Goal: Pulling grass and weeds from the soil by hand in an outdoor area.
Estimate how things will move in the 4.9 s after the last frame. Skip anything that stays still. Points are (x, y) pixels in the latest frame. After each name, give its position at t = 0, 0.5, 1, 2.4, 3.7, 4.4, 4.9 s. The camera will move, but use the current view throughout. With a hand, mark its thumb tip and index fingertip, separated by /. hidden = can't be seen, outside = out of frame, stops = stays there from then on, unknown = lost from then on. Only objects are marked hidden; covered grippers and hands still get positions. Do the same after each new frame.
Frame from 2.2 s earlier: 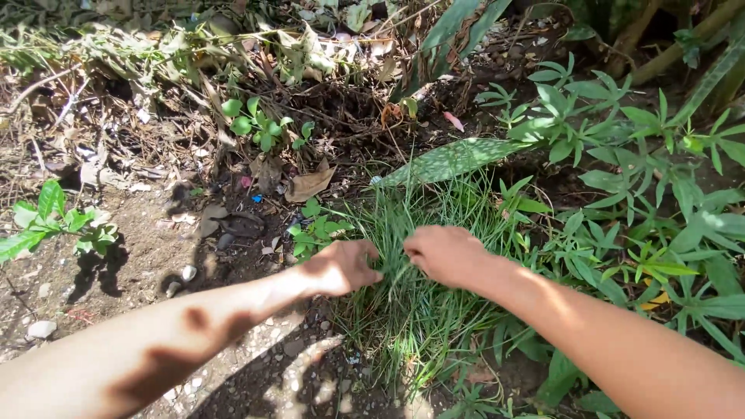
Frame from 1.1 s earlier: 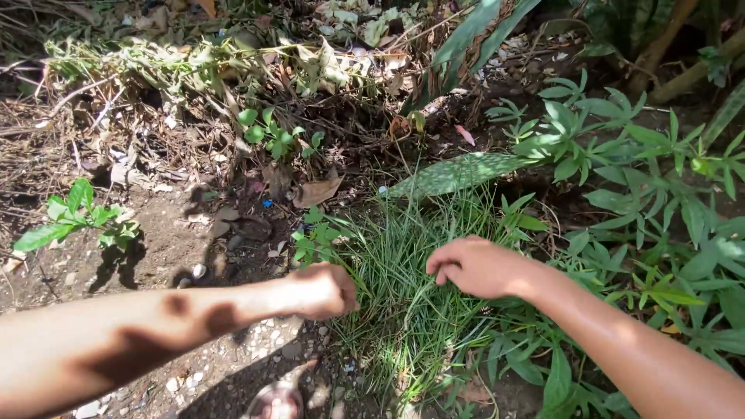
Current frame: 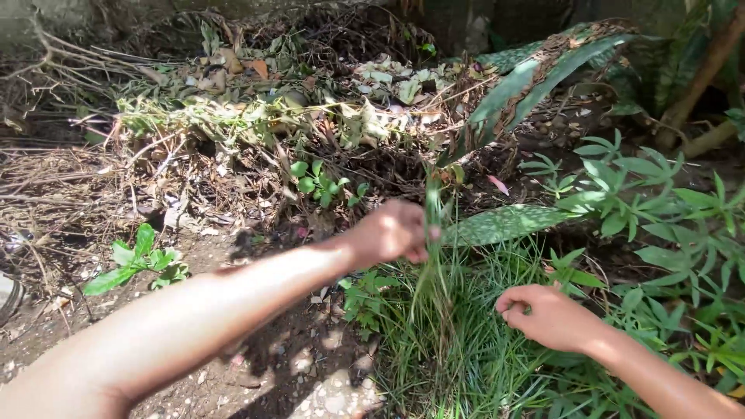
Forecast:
tuft of long grass: (433, 244) (304, 36) hidden hidden hidden hidden hidden
tuft of grass with roots: hidden hidden hidden hidden (426, 322) (438, 212) (389, 58)
left hand: (438, 229)/(428, 240) (300, 30)/(303, 33) (322, 168)/(321, 169) (309, 74)/(307, 70) (417, 339)/(408, 348) (445, 214)/(447, 224) (386, 22)/(389, 28)
right hand: (507, 316)/(504, 311) (514, 309)/(512, 303) (524, 326)/(519, 317) (349, 113)/(348, 97) (429, 315)/(441, 317) (438, 235)/(434, 231) (421, 113)/(419, 107)

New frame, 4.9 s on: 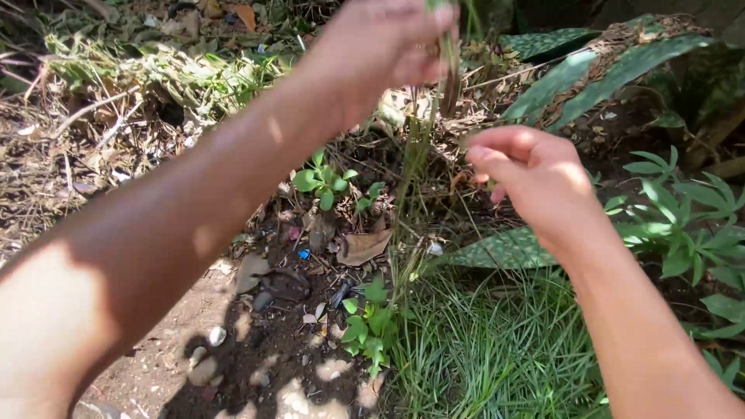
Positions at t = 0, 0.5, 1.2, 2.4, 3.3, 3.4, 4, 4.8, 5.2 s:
tuft of grass with roots: (438, 76) (307, 76) hidden hidden hidden hidden hidden hidden hidden
grass clump with soil on roots: hidden hidden hidden (465, 314) (484, 294) (485, 292) (482, 289) (453, 21) (319, 42)
slender tuft of grass: hidden hidden hidden (503, 370) (508, 316) (514, 315) (520, 298) (511, 53) (354, 54)
left hand: (443, 24)/(444, 33) (294, 45)/(300, 51) (438, 280)/(430, 285) (466, 325)/(452, 325) (490, 304)/(486, 280) (490, 300)/(479, 295) (490, 293)/(490, 291) (467, 35)/(489, 26) (333, 41)/(334, 55)
right hand: (476, 157)/(469, 146) (384, 128)/(381, 125) (445, 268)/(438, 259) (499, 405)/(497, 389) (502, 327)/(505, 328) (510, 329)/(512, 323) (520, 311)/(518, 309) (502, 88)/(485, 77) (357, 63)/(364, 60)

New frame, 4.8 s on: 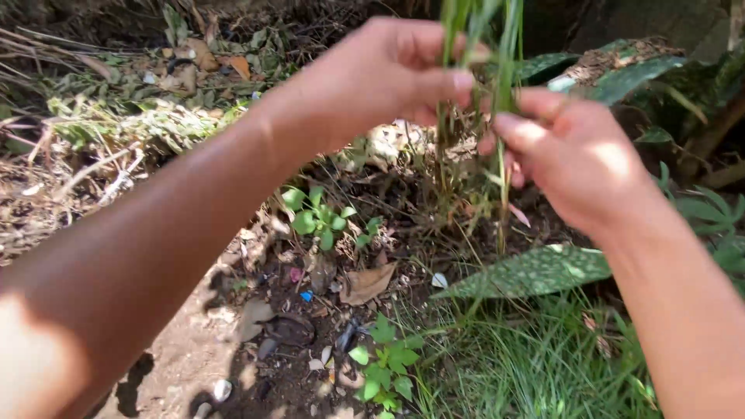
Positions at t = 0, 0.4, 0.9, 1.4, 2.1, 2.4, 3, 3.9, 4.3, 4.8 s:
grass clump with soil on roots: (452, 76) (320, 89) (305, 129) hidden hidden hidden hidden hidden hidden hidden
slender tuft of grass: (504, 99) (353, 99) (350, 144) hidden hidden hidden hidden hidden hidden hidden
small tuft of grass: hidden hidden hidden hidden (473, 312) (473, 312) (487, 286) (368, 90) hidden hidden
left hand: (466, 88)/(484, 79) (334, 89)/(335, 100) (319, 149)/(299, 137) (457, 320)/(448, 313) (447, 331)/(446, 323) (465, 336)/(468, 317) (489, 291)/(499, 286) (367, 83)/(368, 68) (356, 149)/(351, 141) (433, 363)/(434, 364)
right hand: (499, 129)/(481, 119) (356, 107)/(363, 104) (360, 161)/(367, 146) (468, 298)/(462, 286) (496, 391)/(498, 374) (498, 381)/(499, 367) (509, 316)/(500, 300) (366, 99)/(365, 91) (390, 175)/(388, 171) (445, 339)/(441, 321)

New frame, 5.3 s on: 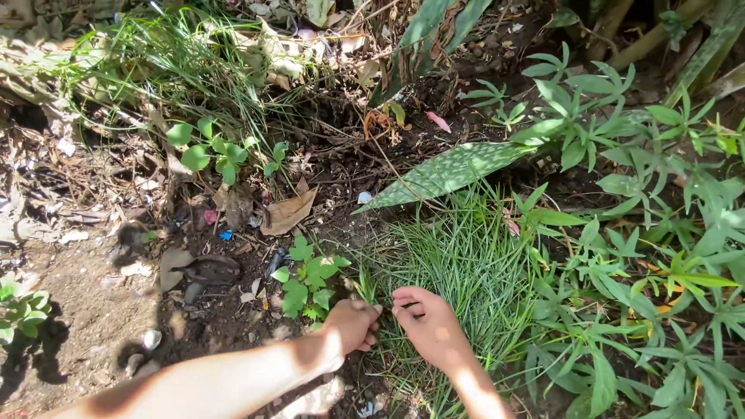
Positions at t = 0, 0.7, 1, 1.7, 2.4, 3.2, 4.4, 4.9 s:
bunch of green grass with roots: (367, 291) (384, 267) (380, 248) (421, 274) (405, 218) (331, 22) (146, 9) (152, 26)
grass clump with soil on roots: hidden (425, 323) (445, 322) (447, 308) (440, 292) (403, 235) (252, 39) (273, 53)
left hand: (381, 308)/(380, 321) (388, 283)/(374, 296) (380, 265)/(373, 283) (413, 284)/(419, 285) (418, 238)/(408, 251) (348, 44)/(354, 56) (190, 49)/(187, 59) (287, 201)/(279, 204)
right hand: (397, 311)/(394, 295) (420, 344)/(417, 317) (450, 346)/(439, 319) (450, 309)/(448, 292) (435, 305)/(444, 262) (383, 238)/(389, 229) (274, 77)/(238, 38) (352, 166)/(346, 144)

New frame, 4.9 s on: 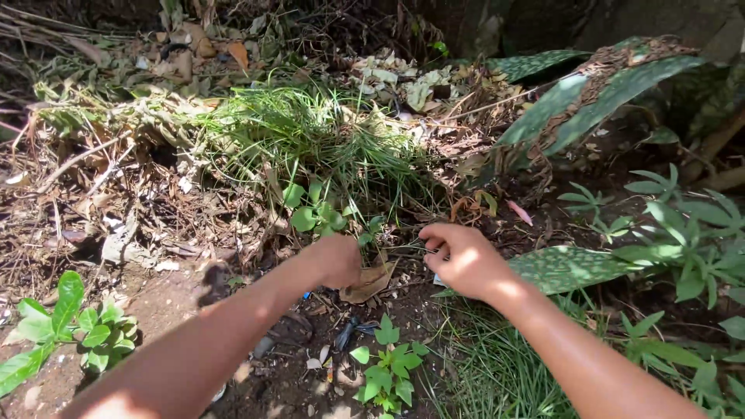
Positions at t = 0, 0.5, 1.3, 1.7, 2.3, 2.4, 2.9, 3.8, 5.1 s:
small broadleaf seedling: (371, 230) (371, 230) (385, 200) (380, 169) (380, 101) (373, 83) hidden hidden hidden
left hand: (354, 271)/(345, 271) (328, 219)/(316, 224) (329, 214)/(320, 216) (331, 219)/(319, 219) (345, 205)/(327, 213) (362, 163)/(358, 167) (352, 117)/(351, 107) (465, 268)/(469, 263) outside
right hand: (429, 255)/(424, 232) (385, 248)/(384, 242) (381, 220)/(385, 219) (390, 196)/(388, 201) (397, 135)/(393, 135) (387, 116)/(387, 116) (419, 88)/(414, 85) (510, 348)/(506, 318) (674, 405)/(663, 391)

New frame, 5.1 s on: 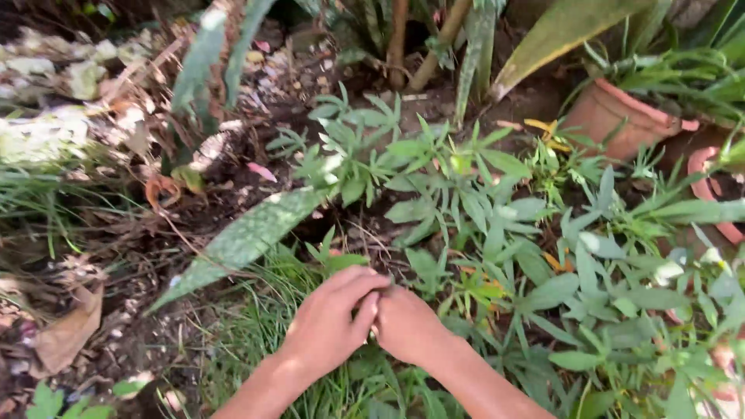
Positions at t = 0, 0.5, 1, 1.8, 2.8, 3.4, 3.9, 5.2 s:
bunch of orange and pink dead leaves: hidden hidden (519, 282) (519, 282) (466, 273) (452, 313) (441, 257) outside
left hand: (372, 301)/(380, 283) (412, 294)/(416, 276) (476, 272)/(481, 262) (487, 287)/(489, 272) (430, 321)/(429, 311) (379, 239)/(382, 237) (343, 255)/(345, 253) outside
right hand: (372, 319)/(369, 308) (468, 293)/(464, 275) (519, 307)/(518, 293) (524, 293)/(523, 286) (472, 279)/(460, 273) (462, 317)/(456, 310) (439, 264)/(430, 256) outside

